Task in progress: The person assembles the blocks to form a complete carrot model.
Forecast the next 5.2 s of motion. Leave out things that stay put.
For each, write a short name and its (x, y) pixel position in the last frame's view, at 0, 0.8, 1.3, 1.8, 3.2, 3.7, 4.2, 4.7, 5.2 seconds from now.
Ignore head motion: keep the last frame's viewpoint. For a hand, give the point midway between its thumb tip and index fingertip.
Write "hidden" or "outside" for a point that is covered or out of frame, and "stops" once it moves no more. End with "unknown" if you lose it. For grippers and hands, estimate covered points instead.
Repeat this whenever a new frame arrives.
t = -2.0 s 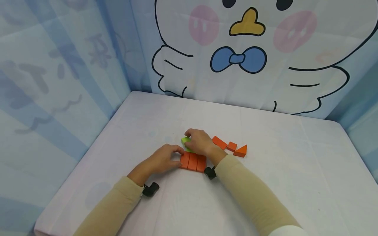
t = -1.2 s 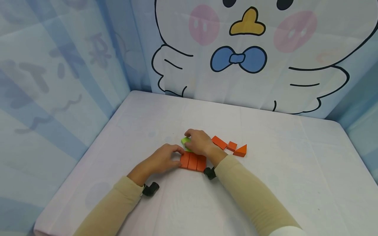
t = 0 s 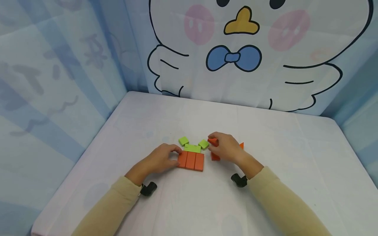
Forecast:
orange square block: (215, 157) (215, 157) (215, 157) (215, 157) (215, 157) (216, 157) (207, 161) (188, 173) (185, 171)
right hand: (210, 142) (220, 141) (218, 142) (216, 139) (216, 147) (218, 155) (209, 161) (189, 173) (187, 171)

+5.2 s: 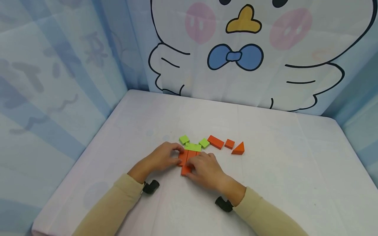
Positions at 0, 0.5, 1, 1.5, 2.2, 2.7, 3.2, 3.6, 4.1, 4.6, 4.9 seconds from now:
right hand: (188, 170) (188, 170) (187, 170) (187, 170) (187, 170) (188, 169) (205, 161) (205, 161) (204, 161) (219, 146) (228, 139)

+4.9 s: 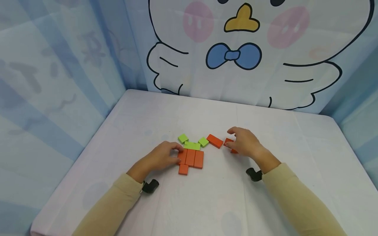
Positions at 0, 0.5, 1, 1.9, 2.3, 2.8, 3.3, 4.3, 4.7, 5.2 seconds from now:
orange square block: (228, 142) (228, 142) (226, 145) (222, 150) (209, 160) (198, 167) (195, 170) stops
right hand: (227, 138) (227, 139) (228, 143) (222, 150) (210, 160) (199, 168) (196, 169) (194, 169) (196, 166) (214, 145)

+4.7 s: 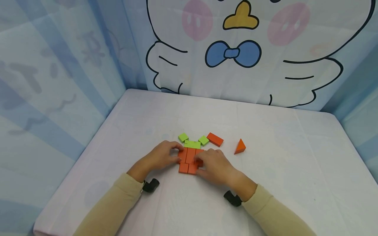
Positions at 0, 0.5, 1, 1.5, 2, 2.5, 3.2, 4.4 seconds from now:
orange rectangular block: (215, 139) (215, 139) (215, 139) (215, 138) (214, 140) (205, 158) (187, 176) (186, 177)
right hand: (196, 164) (213, 143) (217, 139) (216, 138) (216, 141) (208, 159) (190, 176) (188, 177)

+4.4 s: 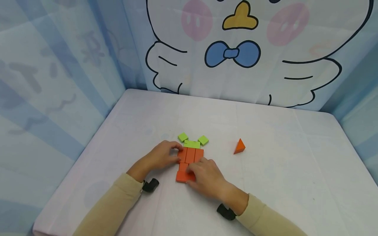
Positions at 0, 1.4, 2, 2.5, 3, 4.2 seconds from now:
orange triangular block: (240, 147) (240, 147) (240, 147) (240, 147) (240, 147) (233, 151)
right hand: (188, 177) (188, 173) (188, 173) (189, 172) (214, 150) (235, 149)

